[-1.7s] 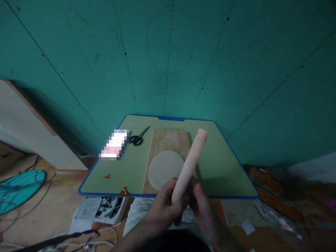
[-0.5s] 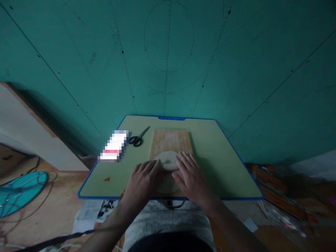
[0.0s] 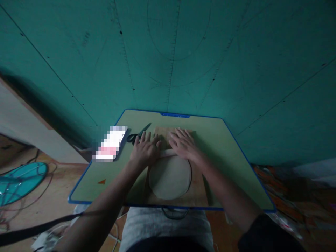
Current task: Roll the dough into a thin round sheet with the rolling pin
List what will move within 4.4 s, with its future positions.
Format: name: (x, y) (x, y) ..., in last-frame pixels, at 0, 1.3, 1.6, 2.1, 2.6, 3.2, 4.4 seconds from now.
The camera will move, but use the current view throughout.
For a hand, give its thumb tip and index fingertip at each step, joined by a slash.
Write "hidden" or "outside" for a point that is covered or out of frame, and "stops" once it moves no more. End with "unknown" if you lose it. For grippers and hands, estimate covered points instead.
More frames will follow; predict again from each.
wooden rolling pin: (166, 153) (174, 156) (176, 173) (175, 181) (174, 183) (153, 162) (171, 175)
left hand: (159, 142)/(157, 135) (163, 162)/(164, 155) (165, 181)/(164, 181) (162, 190)/(162, 191) (162, 192)/(161, 192) (144, 181)/(142, 182) (156, 190)/(159, 186)
right hand: (170, 141)/(170, 133) (196, 138)/(191, 139) (205, 157)/(204, 155) (206, 164)/(201, 165) (204, 165)/(199, 167) (193, 156)/(188, 152) (206, 161)/(204, 173)

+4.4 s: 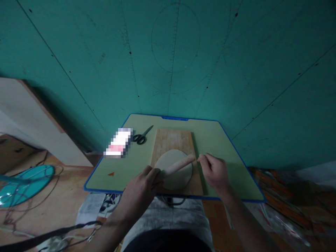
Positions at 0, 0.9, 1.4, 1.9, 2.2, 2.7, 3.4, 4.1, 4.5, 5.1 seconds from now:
wooden rolling pin: (171, 169) (156, 161) (170, 179) (154, 168) (160, 173) (164, 182) (147, 157) (137, 153) (138, 153) (144, 155)
round sheet of dough: (174, 169) (174, 169) (174, 169) (174, 169) (174, 169) (174, 169) (174, 169) (169, 168) (177, 161) (174, 163)
left hand: (158, 182)/(161, 179) (149, 155)/(142, 146) (153, 196)/(172, 179) (143, 177)/(146, 166) (149, 190)/(157, 174) (149, 209)/(164, 195) (136, 178)/(140, 168) (132, 171)/(132, 163) (133, 172)/(133, 165) (137, 173)/(137, 165)
right hand: (200, 156)/(200, 167) (156, 145)/(155, 138) (178, 164)/(174, 153) (154, 141)/(153, 136) (163, 149)/(160, 143) (165, 162)/(158, 150) (184, 151)/(177, 143) (165, 179)/(161, 158) (170, 163)/(173, 149) (176, 160)/(175, 149)

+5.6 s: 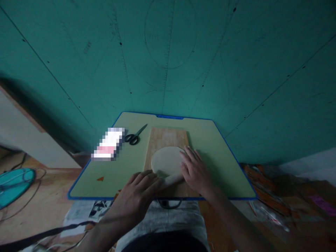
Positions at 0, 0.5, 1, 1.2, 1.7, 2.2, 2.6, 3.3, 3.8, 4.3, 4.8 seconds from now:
wooden rolling pin: (169, 181) (167, 168) (169, 179) (168, 168) (168, 176) (167, 163) (169, 174) (170, 163) (170, 169) (166, 156) (169, 161)
left hand: (152, 189)/(165, 180) (160, 162)/(157, 152) (166, 187)/(158, 165) (164, 160)/(158, 148) (163, 180)/(159, 162) (165, 155)/(159, 143) (165, 177)/(161, 161) (168, 155)/(164, 144) (169, 171)/(160, 154) (163, 144)/(153, 133) (167, 154)/(158, 142)
right hand: (181, 162)/(178, 152) (175, 150)/(173, 138) (181, 173)/(179, 157) (175, 153)/(174, 141) (178, 172)/(177, 156) (173, 149)/(173, 139) (179, 170)/(179, 157) (175, 149)/(175, 138) (179, 163)/(176, 151) (174, 139)/(172, 132) (177, 150)/(175, 140)

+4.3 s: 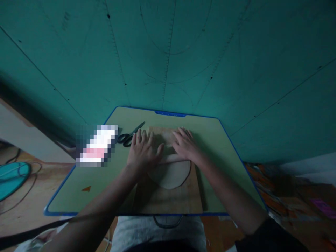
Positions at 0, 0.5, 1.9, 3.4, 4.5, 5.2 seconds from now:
wooden rolling pin: (165, 160) (169, 167) (160, 161) (153, 169) (122, 159) (169, 181)
left hand: (161, 147)/(151, 133) (166, 159)/(156, 145) (156, 160)/(148, 148) (145, 186)/(156, 167) (120, 186)/(119, 174) (166, 185)/(166, 167)
right hand: (174, 141)/(172, 133) (178, 154)/(175, 142) (164, 132)/(159, 128) (150, 144)/(144, 135) (152, 166)/(150, 151) (179, 180)/(177, 168)

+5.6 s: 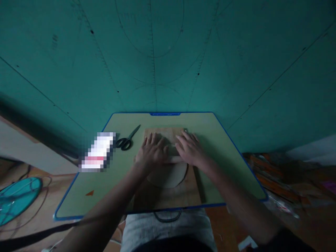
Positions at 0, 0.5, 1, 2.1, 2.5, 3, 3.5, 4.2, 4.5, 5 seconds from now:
wooden rolling pin: (166, 160) (169, 174) (163, 152) (161, 162) (169, 170) (155, 170) (143, 160) (140, 157) (147, 167) (182, 144)
left hand: (166, 147)/(164, 139) (169, 178)/(159, 160) (156, 142)/(149, 135) (152, 179)/(156, 161) (162, 188)/(173, 169) (149, 184)/(156, 166) (135, 180)/(126, 162) (130, 180)/(123, 164) (118, 181)/(118, 167) (142, 164)/(143, 156)
right hand: (176, 143)/(175, 136) (179, 165)/(177, 154) (167, 129)/(164, 127) (155, 132)/(152, 129) (166, 154)/(157, 144) (157, 147)/(150, 139) (148, 136)/(144, 130) (146, 136)/(142, 130) (154, 155)/(152, 144) (189, 153)/(190, 151)

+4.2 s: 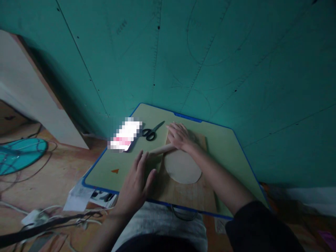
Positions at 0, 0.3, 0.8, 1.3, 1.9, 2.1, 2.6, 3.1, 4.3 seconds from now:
wooden rolling pin: (161, 150) (165, 162) (208, 151) (244, 172) (206, 173) (186, 184) (181, 181) (177, 169) (179, 151)
left hand: (153, 170)/(149, 153) (144, 167)/(143, 154) (168, 158)/(167, 151) (200, 164)/(195, 148) (170, 167)/(172, 153) (170, 189)/(175, 181) (165, 178)/(169, 170) (159, 170)/(149, 149) (177, 173)/(160, 154)
right hand: (169, 133)/(165, 126) (175, 153)/(174, 142) (214, 161)/(212, 159) (249, 179)/(239, 183) (216, 181)/(214, 176) (191, 189)/(192, 183) (189, 167)/(188, 153) (188, 160)/(188, 148) (182, 144)/(186, 135)

